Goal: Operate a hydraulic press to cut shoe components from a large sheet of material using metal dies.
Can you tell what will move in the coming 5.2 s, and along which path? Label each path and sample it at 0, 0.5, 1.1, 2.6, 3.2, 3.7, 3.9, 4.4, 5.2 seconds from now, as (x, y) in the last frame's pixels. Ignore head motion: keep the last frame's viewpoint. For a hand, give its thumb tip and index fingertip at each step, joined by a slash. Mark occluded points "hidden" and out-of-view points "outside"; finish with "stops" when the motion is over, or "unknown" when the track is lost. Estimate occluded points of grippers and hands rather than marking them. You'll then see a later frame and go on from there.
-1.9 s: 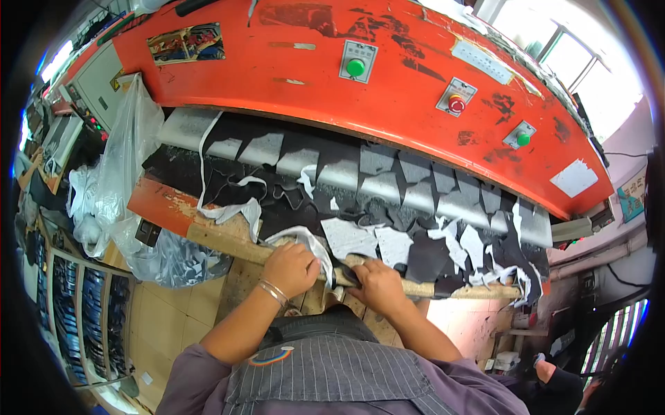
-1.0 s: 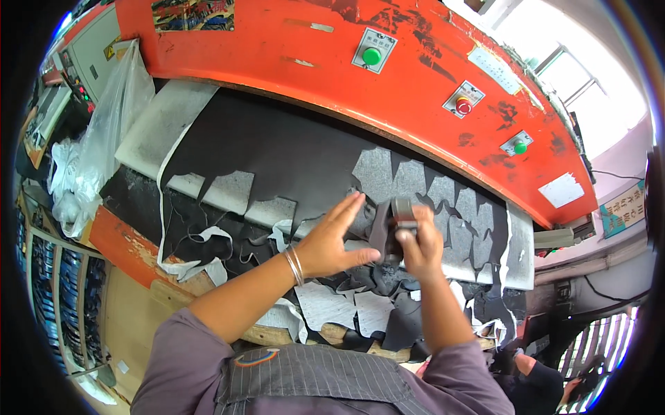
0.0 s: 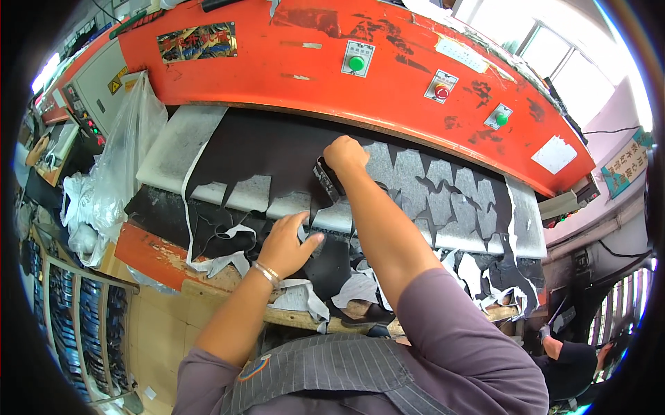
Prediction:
metal cutting die: (328, 178) (329, 175) (332, 166) (329, 179) (329, 179) (329, 179) (329, 179) (361, 195) (330, 143)
black cut leather piece: hidden hidden hidden hidden hidden hidden hidden (347, 209) (288, 271)
left hand: (318, 241)/(303, 214) (322, 210)/(308, 181) (314, 195)/(306, 162) (339, 151)/(336, 148) (298, 296)/(286, 300) (293, 312)/(281, 310) (291, 272)/(288, 269) (346, 226)/(339, 190) (313, 175)/(297, 145)
right hand: (333, 147)/(336, 148) (341, 156)/(350, 151) (335, 194)/(357, 166) (542, 168)/(546, 162) (356, 321)/(364, 298) (323, 332)/(334, 311) (305, 206)/(333, 198) (352, 216)/(354, 198) (342, 160)/(342, 149)

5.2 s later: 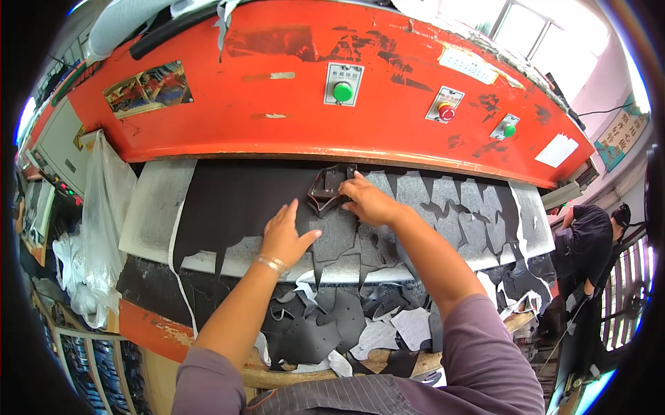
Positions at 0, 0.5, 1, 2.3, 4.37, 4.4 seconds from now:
metal cutting die: (330, 189) (335, 178) (336, 181) hidden (298, 235) (294, 235)
sliding press table with white board and wooden handle: (338, 275) (338, 275) (338, 275) (343, 275) (317, 279) (317, 279)
left hand: (319, 235)/(295, 203) (327, 210)/(307, 178) (330, 212)/(309, 181) unknown
right hand: (348, 209)/(346, 197) (351, 206)/(370, 183) (351, 210)/(373, 184) (355, 388)/(364, 375) (296, 205)/(303, 206) (292, 205)/(300, 205)

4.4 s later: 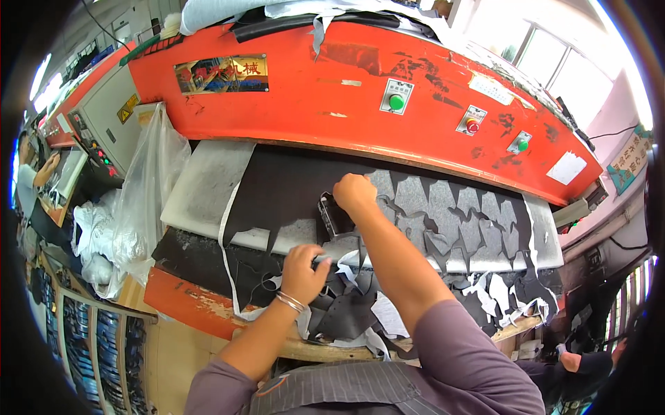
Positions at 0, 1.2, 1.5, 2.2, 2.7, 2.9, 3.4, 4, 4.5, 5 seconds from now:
metal cutting die: (335, 216) (333, 202) (334, 202) hidden hidden hidden (335, 201) (362, 272) (332, 188) (335, 169)
sliding press table with white board and wooden handle: (353, 261) (353, 261) (353, 261) (353, 261) (369, 275) (358, 276) (350, 268) stops
black cut leather piece: hidden hidden hidden hidden hidden hidden hidden (355, 265) (332, 308) (332, 308)
left hand: (334, 269)/(327, 257) (319, 229)/(313, 217) (319, 229)/(311, 217) (441, 198)/(429, 201) (311, 353)/(302, 353) (310, 350)/(301, 351) (300, 266)/(303, 270) (339, 271)/(341, 259) (305, 227)/(292, 193) (320, 195)/(308, 172)
right hand: (340, 185)/(344, 188) (339, 227)/(349, 210) (338, 228)/(347, 212) (568, 196)/(572, 204) (347, 378)/(348, 355) (338, 371)/(341, 357) (309, 226)/(333, 215) (397, 247)/(370, 256) (340, 214)/(346, 198) (349, 190)/(358, 167)

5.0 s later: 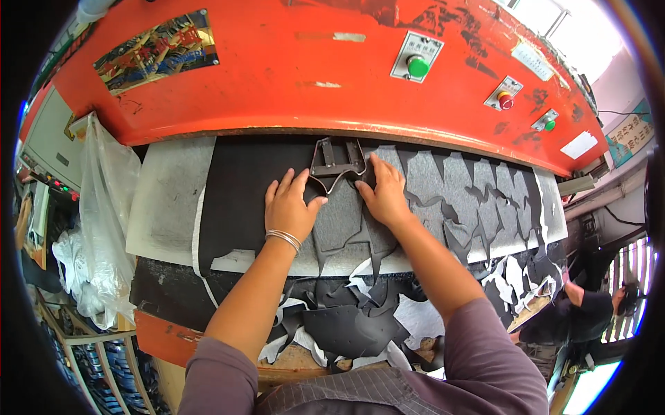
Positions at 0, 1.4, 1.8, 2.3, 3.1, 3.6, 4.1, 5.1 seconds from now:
metal cutting die: (338, 163) hidden hidden hidden (371, 289) (417, 321) (285, 220) (288, 202)
sliding press table with white board and wooden handle: (348, 268) (348, 268) (376, 262) (365, 261) (357, 262) stops
cut leather piece with white backing: hidden hidden hidden hidden hidden (312, 231) (301, 301) (301, 301)
left hand: (323, 201)/(302, 171) (507, 207)/(482, 215) (336, 391)/(322, 388) (321, 388)/(315, 383) (350, 284)/(323, 213) (303, 234)/(299, 215) (302, 330)/(277, 284) (277, 241)/(254, 201)
right hand: (358, 189)/(368, 158) (603, 186)/(590, 184) (548, 258)/(552, 239) (335, 321)/(330, 305) (375, 303)/(384, 292) (414, 302)/(426, 298) (287, 189)/(298, 183) (308, 239)/(318, 206)

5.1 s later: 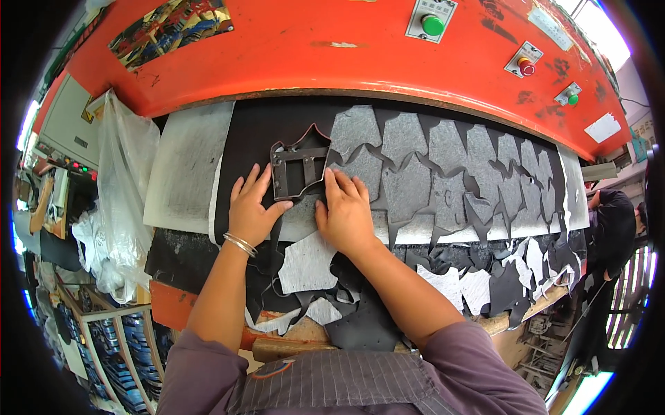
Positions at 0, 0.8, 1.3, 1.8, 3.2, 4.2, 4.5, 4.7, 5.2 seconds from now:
metal cutting die: (301, 166) (291, 165) hidden hidden (367, 282) (298, 131) (307, 120) (306, 122) (307, 129)
sliding press table with white board and wooden handle: (359, 237) (359, 237) (359, 237) (388, 185) (365, 240) stops
black cut leather piece: hidden hidden hidden hidden (347, 252) (323, 310) stops
left hand: (290, 206)/(268, 166) (280, 194)/(255, 153) (510, 90)/(491, 97) (348, 280)/(336, 282) (347, 277)/(335, 244) (300, 171)/(265, 135) (298, 155)/(272, 125) (295, 154)/(272, 125) (289, 154)/(263, 127)
right hand: (321, 204)/(332, 170) (333, 197)/(348, 158) (602, 121)/(597, 130) (552, 140)/(542, 126) (390, 252)/(362, 243) (313, 147)/(299, 137) (335, 152)/(346, 119) (333, 152)/(344, 121) (348, 158)/(373, 119)

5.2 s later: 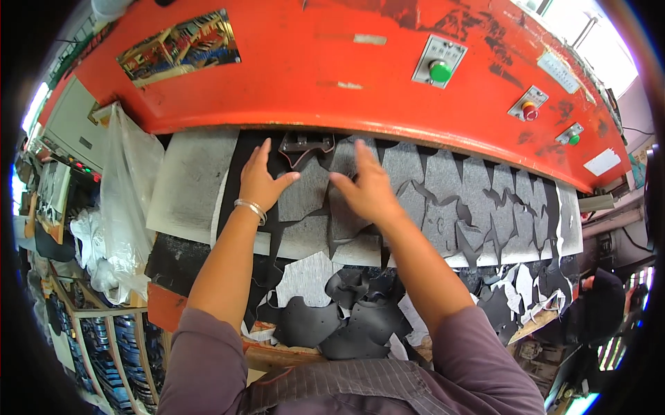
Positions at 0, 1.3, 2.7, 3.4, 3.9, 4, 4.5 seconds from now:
metal cutting die: (308, 147) hidden (297, 307) (234, 211) (244, 204) stops
sliding press table with white board and wooden handle: (364, 259) (354, 254) stops
black cut leather piece: hidden hidden (288, 301) (241, 313) stops
left hand: (289, 169)/(267, 142) (292, 379)/(287, 375) (267, 289)/(285, 271) (219, 261)/(199, 228) (232, 240)/(212, 213) (232, 240)/(213, 213) (227, 239)/(195, 208)
right hand: (342, 175)/(368, 141) (465, 221)/(466, 198) (287, 317)/(289, 311) (231, 245)/(222, 236) (256, 235)/(271, 207) (258, 233)/(272, 208) (257, 230)/(272, 206)

